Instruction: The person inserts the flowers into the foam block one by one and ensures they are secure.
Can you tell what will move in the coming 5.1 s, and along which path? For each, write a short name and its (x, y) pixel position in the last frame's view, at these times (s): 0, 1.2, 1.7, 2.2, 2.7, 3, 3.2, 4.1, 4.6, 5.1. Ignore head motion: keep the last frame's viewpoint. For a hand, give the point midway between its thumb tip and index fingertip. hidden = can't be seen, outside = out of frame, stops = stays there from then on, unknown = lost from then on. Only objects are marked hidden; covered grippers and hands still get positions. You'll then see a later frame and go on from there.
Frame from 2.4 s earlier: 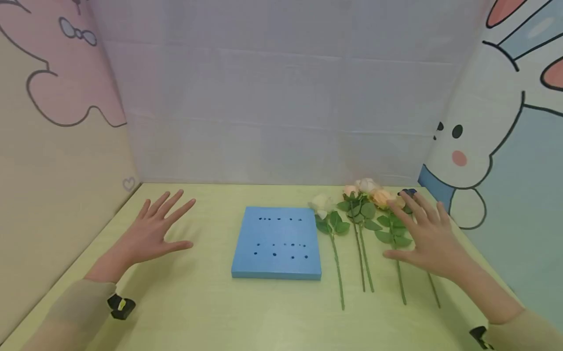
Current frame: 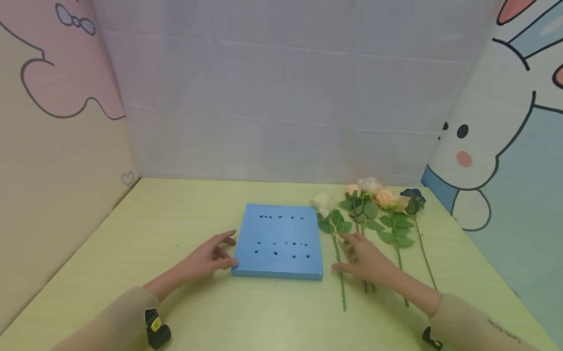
cream white rose: (334, 233) (334, 234) (334, 234) (334, 232) (331, 232) (329, 232) (327, 232) (328, 214) (325, 180) (312, 154)
right hand: (334, 250) (336, 254) (336, 251) (334, 249) (332, 249) (328, 256) (327, 256) (333, 249) (326, 219) (308, 202)

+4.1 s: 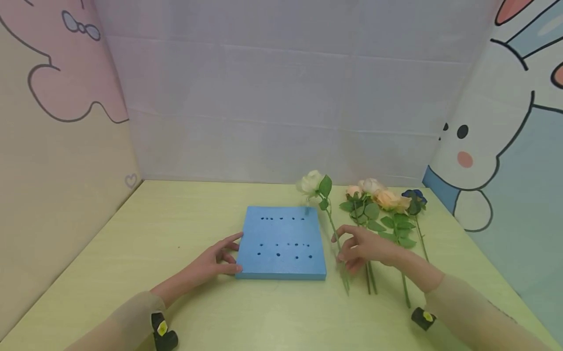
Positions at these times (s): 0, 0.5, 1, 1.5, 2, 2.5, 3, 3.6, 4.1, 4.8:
cream white rose: (329, 214) (326, 180) (313, 155) (295, 147) (277, 144) (263, 151) (263, 155) (261, 158) (264, 156) (259, 161)
right hand: (335, 249) (327, 219) (309, 202) (290, 191) (273, 190) (264, 199) (264, 202) (263, 206) (265, 210) (264, 212)

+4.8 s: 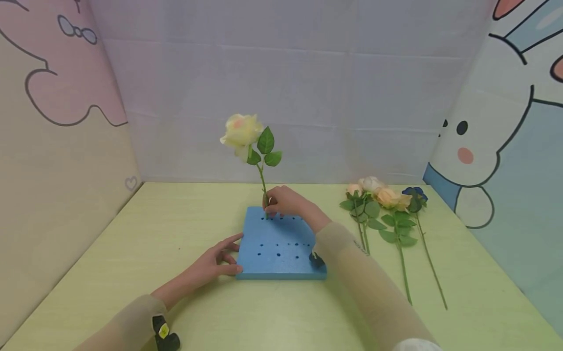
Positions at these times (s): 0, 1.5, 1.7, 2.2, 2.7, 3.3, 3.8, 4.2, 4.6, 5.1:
right hand: (263, 212) (263, 212) (263, 212) (263, 213) (271, 206) (292, 204) (319, 203) (342, 209) (360, 218) (385, 231)

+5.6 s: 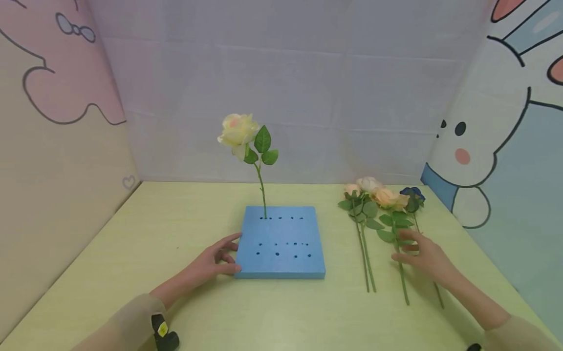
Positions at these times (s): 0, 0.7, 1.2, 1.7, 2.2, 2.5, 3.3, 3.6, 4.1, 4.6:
large peach rose: (395, 233) (391, 237) (388, 234) (387, 233) (388, 234) (385, 233) (386, 232) (386, 222) (374, 201) (351, 190)
right hand: (393, 243) (393, 252) (393, 251) (390, 251) (389, 258) (389, 259) (385, 261) (381, 254) (367, 243) (348, 236)

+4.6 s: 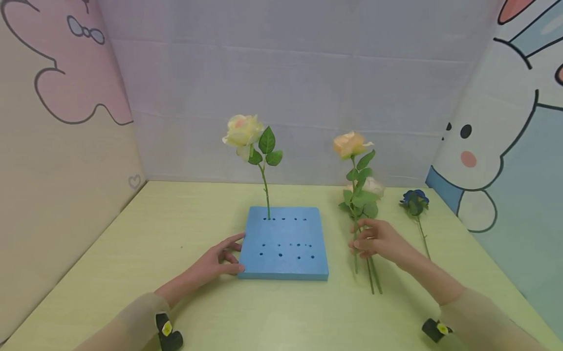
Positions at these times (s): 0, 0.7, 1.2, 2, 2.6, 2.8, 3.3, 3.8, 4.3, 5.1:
large peach rose: (355, 190) (339, 160) (324, 149) (318, 146) (312, 150) (310, 151) (309, 151) (308, 152) stops
right hand: (351, 237) (331, 216) (315, 205) (307, 197) (304, 197) (304, 196) (303, 197) (303, 199) stops

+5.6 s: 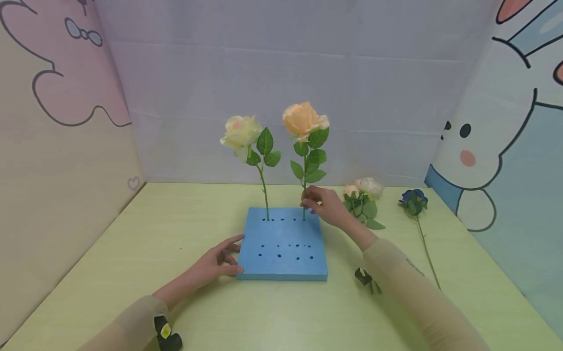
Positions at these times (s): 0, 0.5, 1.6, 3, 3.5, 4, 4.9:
small pink rose: (355, 208) (355, 208) (355, 208) (355, 208) (360, 227) (366, 229) (362, 226)
right hand: (301, 202) (303, 195) (322, 198) (360, 230) (368, 238) (379, 243) (378, 238)

